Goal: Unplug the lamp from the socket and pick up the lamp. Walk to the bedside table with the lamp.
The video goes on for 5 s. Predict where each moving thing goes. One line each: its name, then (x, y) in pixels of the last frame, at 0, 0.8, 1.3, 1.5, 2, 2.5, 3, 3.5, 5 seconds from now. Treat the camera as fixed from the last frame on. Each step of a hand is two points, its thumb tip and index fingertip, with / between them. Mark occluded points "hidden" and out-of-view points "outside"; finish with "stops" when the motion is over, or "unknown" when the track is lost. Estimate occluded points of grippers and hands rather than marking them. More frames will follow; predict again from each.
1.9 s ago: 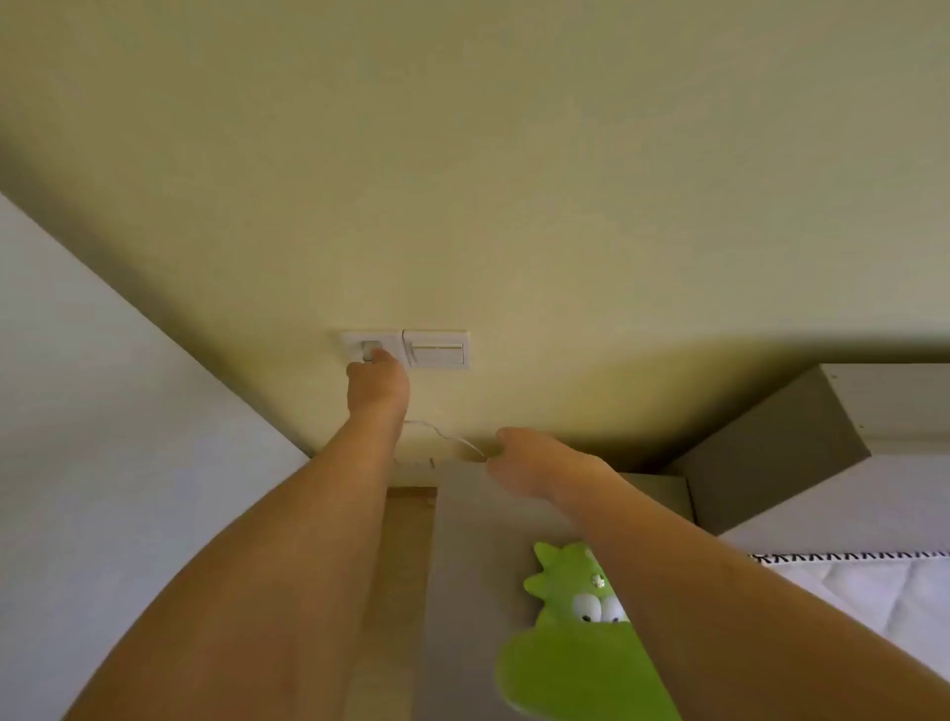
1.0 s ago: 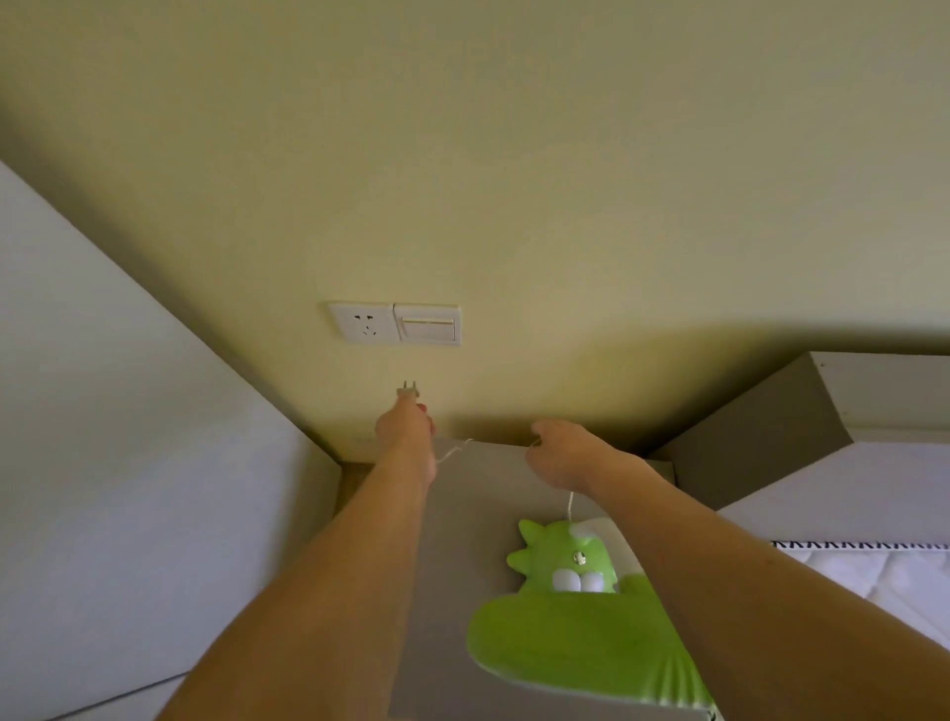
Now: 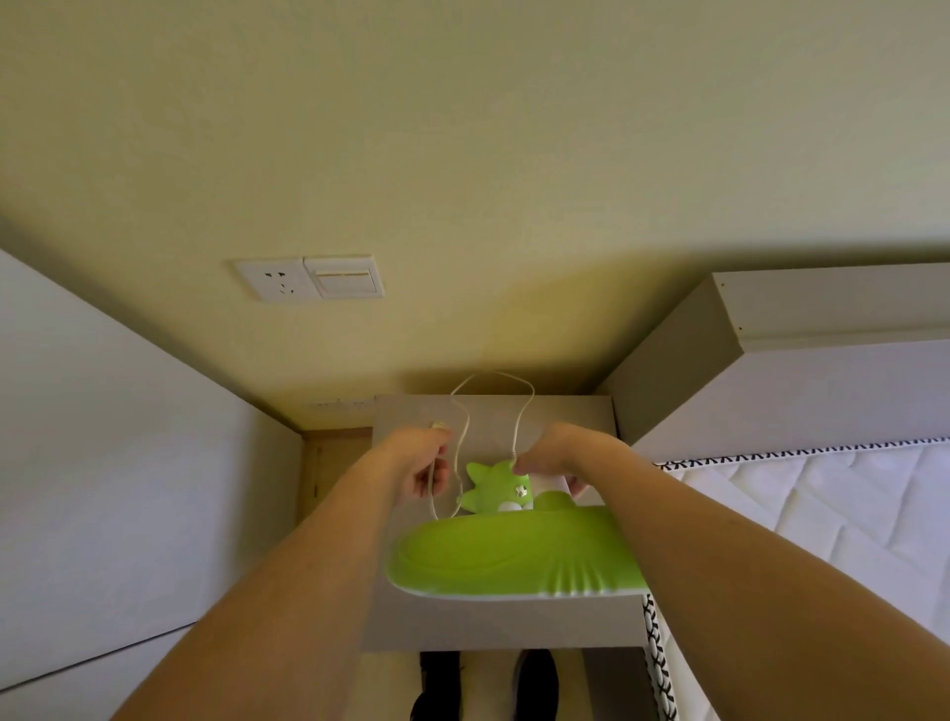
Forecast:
green cartoon desk lamp: (520, 517) (505, 516) (426, 713) outside outside outside outside hidden hidden
white power plug with cord: (436, 430) (364, 488) outside outside outside hidden hidden hidden hidden
left hand: (451, 438)/(443, 452) (380, 486)/(383, 518) outside outside outside unknown
right hand: (512, 470)/(541, 466) (504, 517)/(529, 506) outside outside outside unknown

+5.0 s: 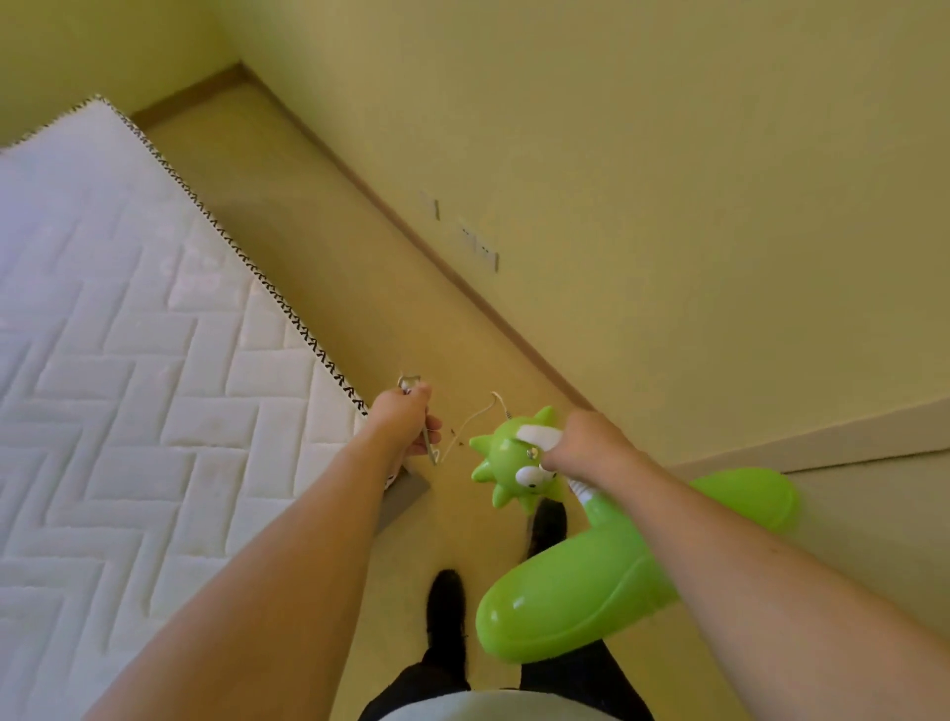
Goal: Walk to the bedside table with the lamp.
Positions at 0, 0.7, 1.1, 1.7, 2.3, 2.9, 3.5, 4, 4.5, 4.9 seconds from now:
green cartoon desk lamp: (534, 473) (467, 266) (398, 172) (261, 54) outside outside outside outside outside outside
white power plug with cord: (408, 385) (334, 241) (281, 157) (158, 53) outside outside outside outside outside outside
left hand: (424, 384)/(429, 407) (349, 237)/(359, 254) (295, 152)/(306, 169) (168, 48)/(185, 67) outside outside outside outside outside outside
right hand: (544, 463)/(562, 448) (461, 245)/(473, 239) (390, 154)/(404, 153) (254, 43)/(265, 34) outside outside outside outside outside outside

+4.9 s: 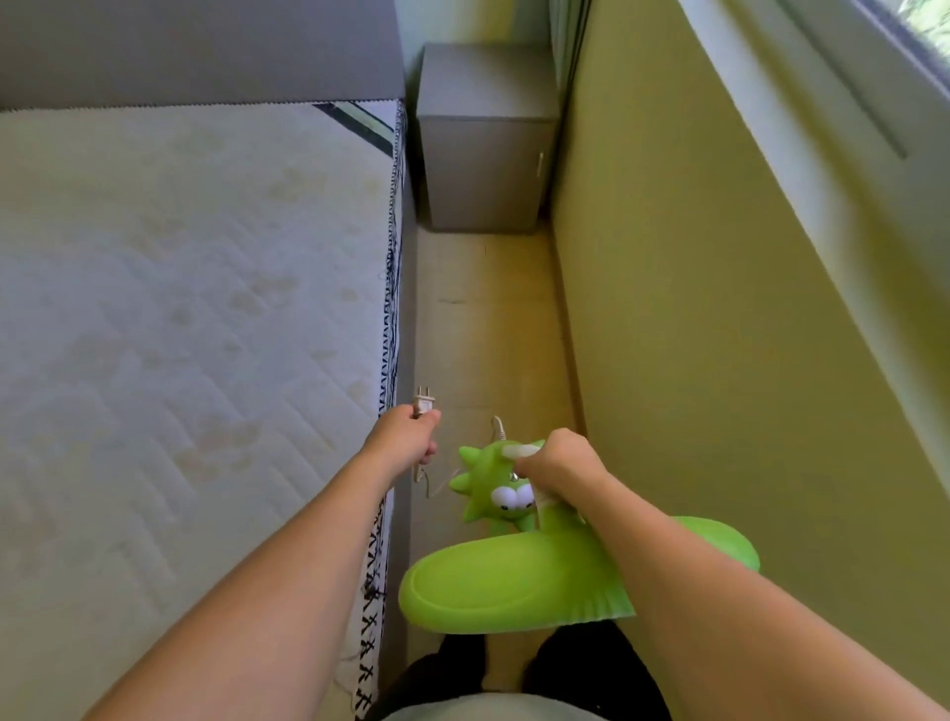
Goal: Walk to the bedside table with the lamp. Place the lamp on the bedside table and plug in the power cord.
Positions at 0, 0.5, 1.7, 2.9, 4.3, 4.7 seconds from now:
green cartoon desk lamp: (515, 498) (514, 345) (486, 88) (482, 54) (497, 67) (497, 67)
white power plug with cord: (425, 403) (434, 227) outside outside outside outside
left hand: (433, 408)/(433, 425) (441, 230)/(439, 250) outside outside outside outside
right hand: (518, 463)/(542, 467) (522, 278)/(536, 275) outside outside outside outside

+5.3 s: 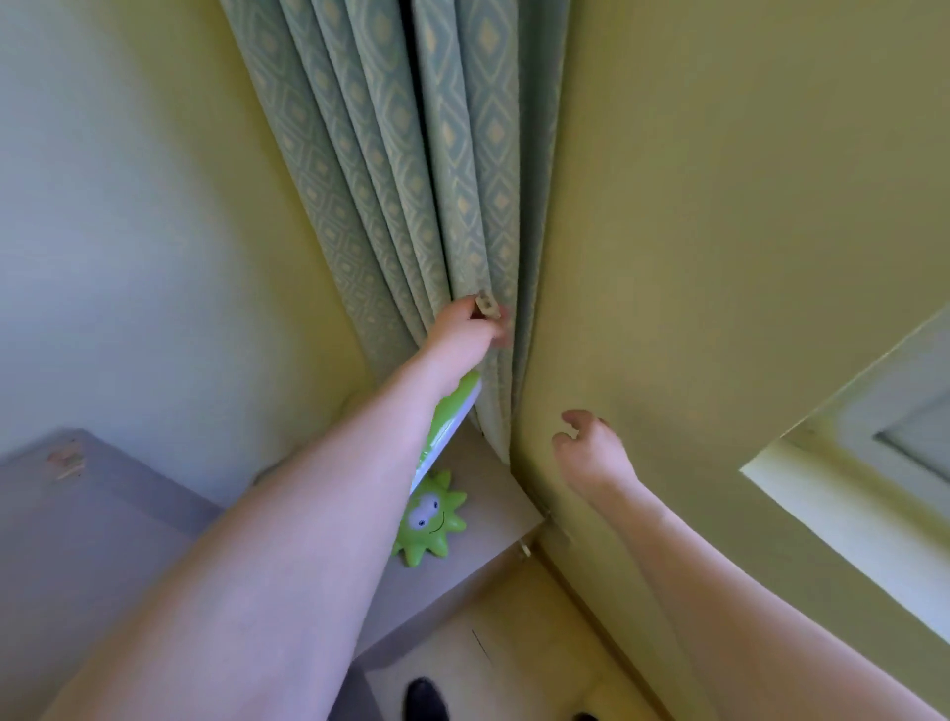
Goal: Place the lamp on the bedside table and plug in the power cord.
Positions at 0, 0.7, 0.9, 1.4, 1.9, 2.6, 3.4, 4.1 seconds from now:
white power plug with cord: (487, 305) (541, 542) (558, 572) (555, 559) (556, 542) (554, 538) stops
left hand: (504, 326)/(509, 321) (543, 559)/(544, 566) (554, 580)/(554, 587) (556, 562)/(552, 563) (549, 546)/(548, 538) (548, 546)/(548, 536) (558, 536)/(555, 540) (558, 536)/(554, 535)
right hand: (563, 434)/(564, 408) (617, 598)/(608, 561) (599, 612)/(593, 580) (569, 610)/(567, 600) (557, 600)/(561, 586) (558, 594)/(561, 575) (561, 601)/(564, 582) (559, 588)/(560, 566)

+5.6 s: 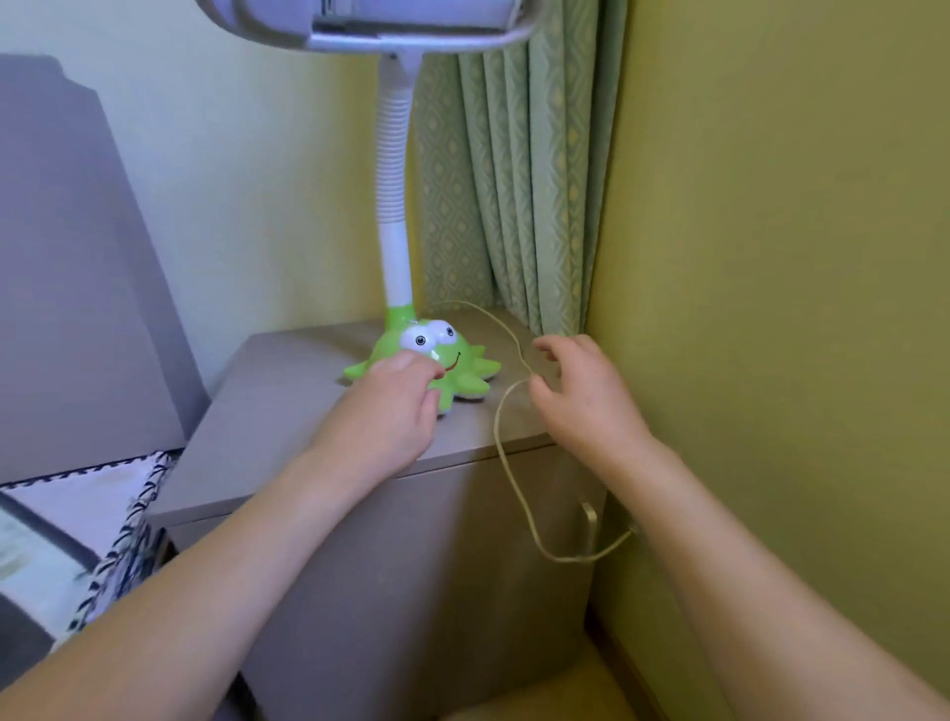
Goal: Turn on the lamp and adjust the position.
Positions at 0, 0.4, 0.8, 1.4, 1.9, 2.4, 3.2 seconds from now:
left hand: (435, 391)/(441, 370) (396, 352)/(387, 325) (431, 344)/(419, 310) (433, 342)/(424, 306) (432, 341)/(421, 308) (431, 340)/(418, 293) (430, 342)/(416, 299)
right hand: (536, 374)/(538, 336) (462, 341)/(462, 312) (451, 329)/(450, 318) (443, 332)/(442, 326) (443, 332)/(440, 331) (444, 336)/(444, 327) (444, 337)/(451, 322)

